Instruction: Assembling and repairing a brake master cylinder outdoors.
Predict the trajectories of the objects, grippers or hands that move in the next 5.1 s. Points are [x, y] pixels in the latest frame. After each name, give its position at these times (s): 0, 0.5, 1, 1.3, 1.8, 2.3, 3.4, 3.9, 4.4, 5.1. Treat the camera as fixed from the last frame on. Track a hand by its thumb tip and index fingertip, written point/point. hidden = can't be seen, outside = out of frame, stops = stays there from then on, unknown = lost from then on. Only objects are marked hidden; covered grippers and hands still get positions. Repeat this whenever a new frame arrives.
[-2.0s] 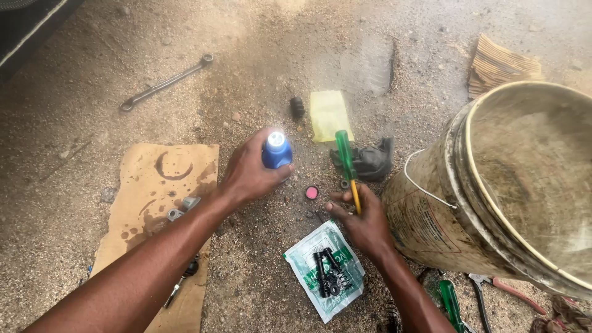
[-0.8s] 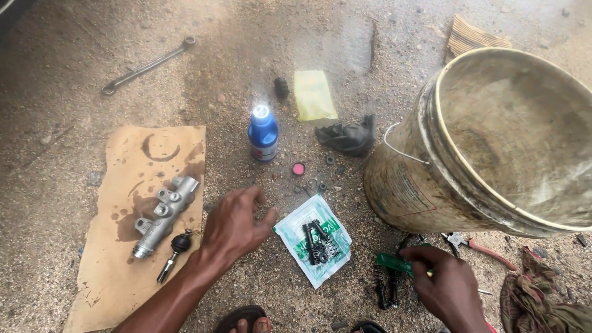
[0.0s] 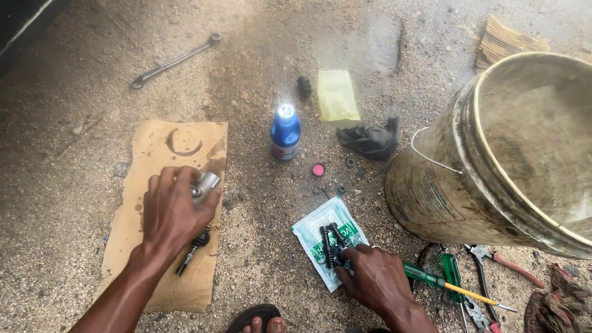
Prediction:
silver master cylinder body: [188, 206] [185, 207] [195, 199] [242, 233] [230, 246] [226, 254] [279, 264] [286, 272] [274, 255] [286, 257]
small black cap with pink inside: [318, 170] [318, 170] [318, 170] [318, 170] [308, 182] [297, 193] [302, 197] stops
small black rubber seal: hidden [334, 190] [315, 172] hidden hidden hidden [304, 217] [300, 228] [301, 225] [303, 221]
left hand: [215, 195]/[195, 181] [209, 206]/[186, 187] [197, 173]/[215, 173] [240, 197]/[266, 203] [233, 208]/[261, 215] [230, 216]/[258, 221] [277, 207]/[291, 223] [291, 211]/[302, 234] [293, 196]/[301, 214] [303, 201]/[306, 225]
right hand: [340, 271]/[346, 264] [339, 195]/[337, 193] [331, 174]/[323, 166] [324, 175]/[321, 178] [318, 170]/[326, 182] [303, 193]/[309, 202] [312, 220]/[309, 222] [307, 239]/[304, 229] [300, 217]/[301, 209] [310, 225]/[311, 208]

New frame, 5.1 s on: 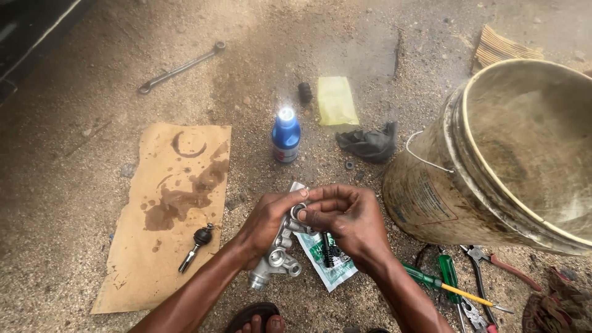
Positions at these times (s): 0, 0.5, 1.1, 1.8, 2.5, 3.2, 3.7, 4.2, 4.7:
silver master cylinder body: [281, 239] [272, 249] [288, 242] [291, 231] [293, 234] [266, 224] [238, 224] [245, 229] [246, 231]
small black rubber seal: [301, 212] hidden hidden [302, 202] [285, 196] [269, 191] [237, 192] [245, 198] [246, 198]
left hand: [300, 193]/[303, 217] [302, 195]/[309, 224] [299, 189]/[316, 212] [297, 179]/[310, 198] [302, 191]/[312, 204] [268, 168]/[289, 192] [227, 182]/[253, 190] [232, 190]/[257, 199] [235, 191]/[260, 198]
right hand: [307, 215]/[309, 199] [303, 222]/[309, 219] [308, 212]/[313, 215] [308, 204]/[311, 194] [297, 213]/[301, 194] [327, 201]/[333, 193] [349, 240]/[341, 229] [344, 258]/[336, 249] [307, 191]/[305, 182]

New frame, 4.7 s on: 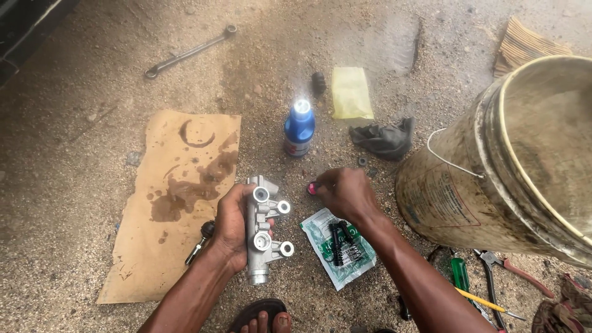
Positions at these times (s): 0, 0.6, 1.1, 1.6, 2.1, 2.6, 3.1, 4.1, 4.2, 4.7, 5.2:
silver master cylinder body: [260, 229] [256, 229] [256, 234] [268, 219] [283, 201] [298, 214] [300, 218] [300, 219] [301, 212] [296, 204] [298, 202]
small black rubber seal: [261, 194] [258, 197] [258, 200] [269, 185] [284, 168] [313, 184] [318, 190] [317, 187] [317, 179] [299, 171] [317, 170]
small black rubber seal: [314, 186] [313, 186] [308, 192] [301, 200] [294, 210] [304, 229] [300, 240] [300, 239] [303, 231] [300, 227] [295, 213]
left hand: [251, 187]/[275, 195] [245, 191]/[270, 198] [247, 193]/[269, 201] [260, 179]/[280, 188] [268, 161]/[284, 174] [300, 170]/[315, 183] [304, 175]/[326, 193] [305, 165]/[334, 187] [303, 164]/[331, 181] [277, 158]/[308, 163] [304, 155]/[326, 172]
right hand: [323, 189]/[320, 179] [323, 198]/[317, 191] [319, 188]/[319, 194] [321, 183]/[318, 188] [301, 217]/[300, 213] [310, 233]/[313, 232] [304, 243]/[309, 224] [305, 239]/[315, 226] [305, 237]/[312, 222] [308, 226]/[320, 209] [311, 227]/[329, 211]

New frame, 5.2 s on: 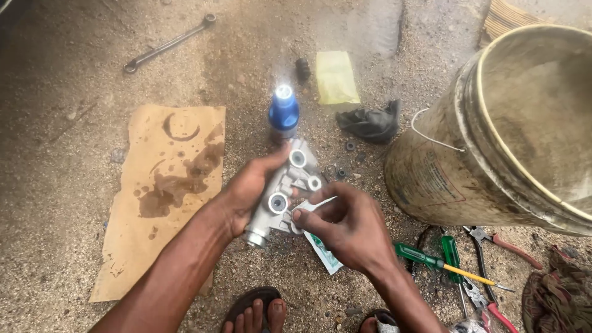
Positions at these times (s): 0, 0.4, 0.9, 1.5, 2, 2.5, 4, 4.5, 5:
silver master cylinder body: [281, 191] [279, 215] [294, 204] [293, 217] [297, 223] [299, 218] [280, 189] [264, 218] [270, 225]
small black rubber seal: [298, 158] [300, 194] [303, 233] [304, 247] [312, 256] [314, 251] [297, 224] [275, 251] [283, 257]
small black rubber seal: [278, 203] [287, 218] hidden hidden [305, 205] [307, 202] [283, 181] [268, 204] [273, 209]
left hand: [283, 144]/[308, 159] [298, 190]/[309, 202] [282, 151]/[300, 179] [300, 178]/[304, 212] [296, 187]/[303, 214] [283, 163]/[310, 210] [273, 171]/[286, 187] [245, 175]/[277, 200] [297, 224]/[290, 222]
right hand: [294, 214]/[313, 198] [295, 221]/[293, 198] [306, 196]/[302, 184] [309, 206]/[309, 198] [309, 203]/[311, 196] [310, 201]/[312, 196] unknown

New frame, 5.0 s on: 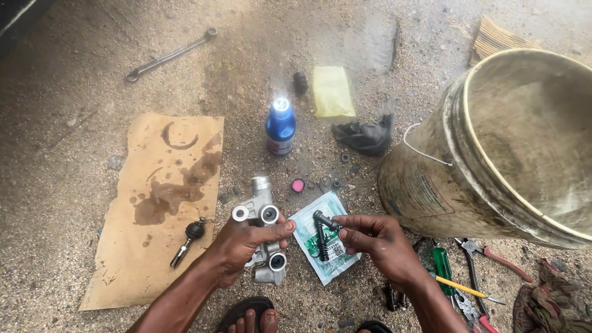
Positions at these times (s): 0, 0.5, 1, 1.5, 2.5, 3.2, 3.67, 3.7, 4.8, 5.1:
silver master cylinder body: [265, 230] [267, 237] [228, 225] [227, 221] [240, 208] [247, 223] [218, 211] [217, 211] [232, 214] [233, 210]
black piston with spring: [328, 223] [299, 224] [259, 205] [254, 202] [286, 201] [298, 192] [272, 197] [271, 197] [283, 211] [287, 210]
small black rubber seal: [278, 262] [278, 271] [248, 248] [247, 244] [263, 236] [273, 247] [239, 240] [238, 240] [253, 246] [256, 242]
small black rubber seal: [269, 215] [272, 224] [229, 209] [230, 204] [248, 204] [251, 210] [225, 202] [225, 202] [237, 204] [240, 207]
left hand: [292, 230]/[286, 228] [291, 235]/[290, 225] [251, 215]/[248, 209] [249, 212]/[248, 209] [273, 218]/[269, 208] [274, 215]/[270, 207] [247, 211]/[243, 203] [246, 211]/[242, 203] [260, 205]/[259, 201] [264, 213]/[260, 207]
right hand: [344, 234]/[338, 222] [321, 228]/[315, 220] [326, 204]/[298, 187] [301, 212]/[289, 197] [302, 220]/[295, 216] [298, 208]/[298, 199] [324, 204]/[298, 189] [324, 203]/[299, 188] [306, 228]/[308, 218] [309, 212]/[302, 214]

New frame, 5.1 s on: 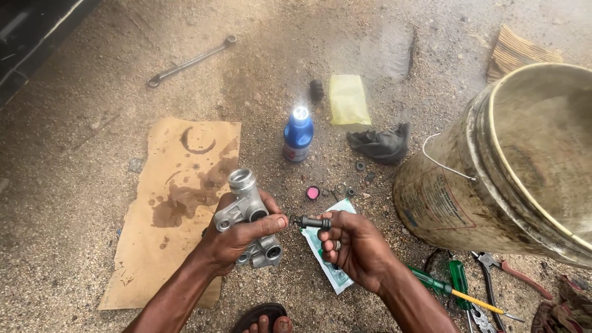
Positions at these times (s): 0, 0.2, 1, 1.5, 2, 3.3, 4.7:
silver master cylinder body: [252, 218] [255, 218] [273, 223] [295, 237] [307, 242] [309, 244] [326, 248]
black piston with spring: [310, 222] [305, 212] [322, 228] [354, 220] [335, 236] [333, 238] hidden
left hand: [283, 223]/[278, 216] [284, 228]/[274, 221] [298, 246]/[293, 231] [312, 250]/[303, 239] [325, 260]/[312, 246] [327, 260]/[316, 244] [347, 268]/[340, 246]
right hand: [326, 222]/[319, 224] [324, 222]/[312, 222] [343, 230]/[335, 224] [380, 224]/[372, 205] [346, 255]/[333, 234] [346, 248]/[330, 231] [312, 262]/[341, 244]

